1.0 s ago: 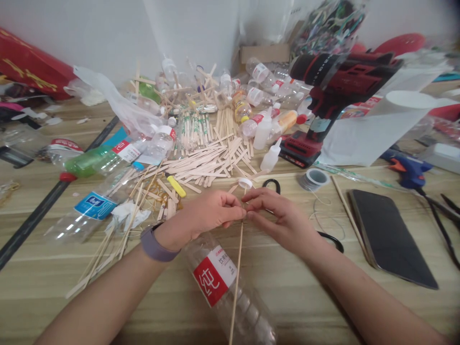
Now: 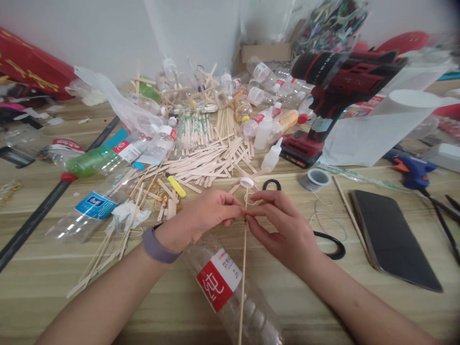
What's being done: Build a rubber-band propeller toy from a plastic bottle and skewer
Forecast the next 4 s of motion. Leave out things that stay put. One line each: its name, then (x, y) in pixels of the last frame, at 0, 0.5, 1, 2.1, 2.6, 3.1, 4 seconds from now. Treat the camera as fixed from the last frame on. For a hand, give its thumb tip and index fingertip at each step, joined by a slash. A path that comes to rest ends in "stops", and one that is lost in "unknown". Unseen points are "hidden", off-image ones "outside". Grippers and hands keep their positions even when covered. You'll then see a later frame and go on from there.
clear plastic bottle with red label: (231, 294) (233, 295) (235, 296) (238, 292) (245, 281) (246, 287) (253, 274)
left hand: (247, 212)/(240, 220) (250, 213)/(241, 218) (244, 212)/(242, 215) (252, 210)/(239, 217) (247, 209)/(242, 216) (247, 209)/(246, 216) (237, 206)/(236, 214)

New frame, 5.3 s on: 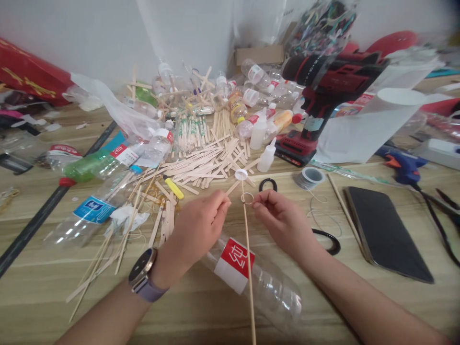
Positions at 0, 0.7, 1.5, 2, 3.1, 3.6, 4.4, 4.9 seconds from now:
wooden skewer with white cap and propeller: (249, 249) (240, 247) (237, 249) (228, 251) (216, 249) (206, 251) (188, 263) (206, 263)
clear plastic bottle with red label: (249, 276) (249, 276) (249, 276) (249, 276) (249, 276) (229, 298) (227, 287) (227, 287)
left hand: (226, 202)/(227, 212) (221, 207)/(232, 207) (234, 209)/(240, 208) unknown
right hand: (253, 205)/(253, 208) (249, 207)/(250, 208) (245, 211)/(247, 215) (242, 219)/(241, 222) (246, 220)/(242, 225) outside/(234, 315) (236, 236)/(231, 245) (222, 234)/(215, 239)

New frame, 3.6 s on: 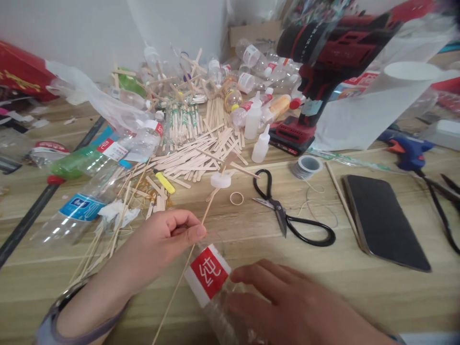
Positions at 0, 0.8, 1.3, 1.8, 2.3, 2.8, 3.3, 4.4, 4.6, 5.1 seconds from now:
wooden skewer with white cap and propeller: (193, 247) (172, 261) (190, 260) (217, 245) (212, 230) (214, 238) (217, 237) (217, 235) (217, 235) (221, 238)
clear plastic bottle with red label: (218, 292) (218, 281) stops
left hand: (209, 229)/(199, 242) (194, 232)/(183, 246) (206, 221)/(205, 233) (208, 220)/(210, 234) (206, 217)/(211, 229) (204, 222)/(218, 230) (210, 213)/(223, 218) (211, 213)/(220, 222) (210, 215)/(216, 228) (213, 219)/(216, 231)
right hand: outside/(221, 310) (227, 230)/(221, 239) (207, 230)/(200, 235) (216, 219)/(215, 228) (218, 216)/(222, 230) (215, 216)/(216, 228) (212, 207)/(220, 225) (199, 221)/(207, 236) (203, 220)/(208, 231) (214, 179)/(215, 176)

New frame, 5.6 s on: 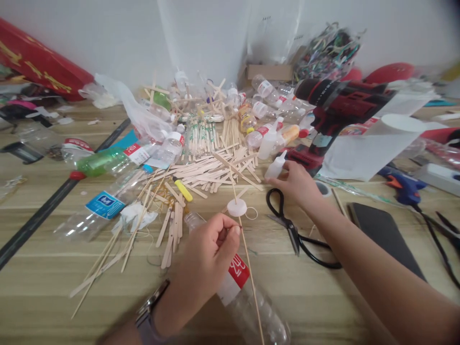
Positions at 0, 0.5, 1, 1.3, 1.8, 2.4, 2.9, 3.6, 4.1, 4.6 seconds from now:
wooden skewer with white cap and propeller: (247, 251) (250, 256) (244, 244) (248, 245) (252, 246) (246, 256) (253, 251) (260, 244) (260, 245) (262, 248)
small white glue bottle with nozzle: (275, 168) (279, 214) (279, 195) (278, 199) (298, 196) (260, 155) (287, 165) (296, 187) (299, 193) hidden
left hand: (237, 227)/(236, 242) (234, 223)/(233, 237) (235, 227)/(235, 241) (238, 232)/(239, 246) (240, 237)/(241, 253) (242, 239)/(240, 249) (244, 239)/(244, 250) (245, 235)/(247, 245) (246, 236)/(250, 245) (249, 236)/(252, 246)
right hand: (267, 177)/(274, 170) (264, 228)/(257, 210) (279, 196)/(276, 188) (284, 201)/(276, 192) (302, 189)/(291, 188) (260, 130)/(258, 147) (290, 150)/(289, 158) (303, 174)/(290, 177) (305, 193)/(284, 189) unknown

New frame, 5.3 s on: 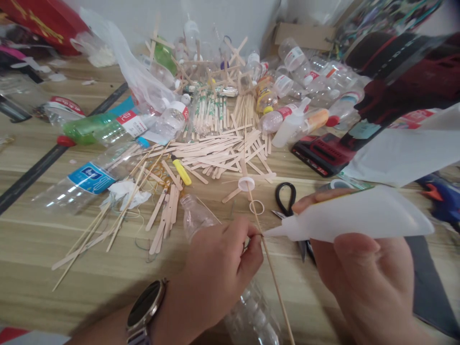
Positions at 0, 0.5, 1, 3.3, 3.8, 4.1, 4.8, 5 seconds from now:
small white glue bottle with nozzle: hidden (377, 221) (366, 223) (369, 231) (367, 226) (369, 226) (369, 226) (367, 222)

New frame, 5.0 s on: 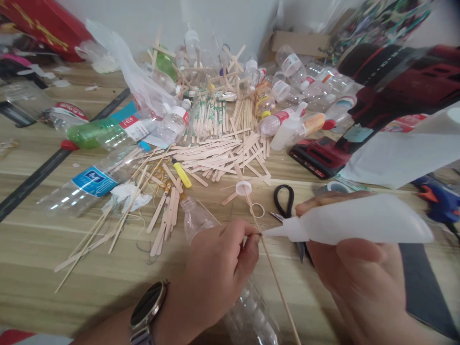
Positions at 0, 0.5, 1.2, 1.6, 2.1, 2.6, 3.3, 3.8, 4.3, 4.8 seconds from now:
wooden skewer with white cap and propeller: (267, 254) (266, 254) (265, 253) (264, 253) (264, 253) (263, 253) (264, 253) (262, 256) (256, 257) (254, 260)
small white glue bottle with nozzle: (356, 221) (348, 216) (355, 216) (360, 217) (345, 212) (341, 213) (351, 217) (370, 225) (365, 229) (358, 232)
right hand: (352, 239)/(329, 204) (351, 238)/(325, 206) (360, 236)/(330, 202) (362, 238)/(331, 202) (354, 229)/(323, 200) (355, 225)/(320, 202) (359, 234)/(329, 203) (365, 258)/(324, 211) unknown

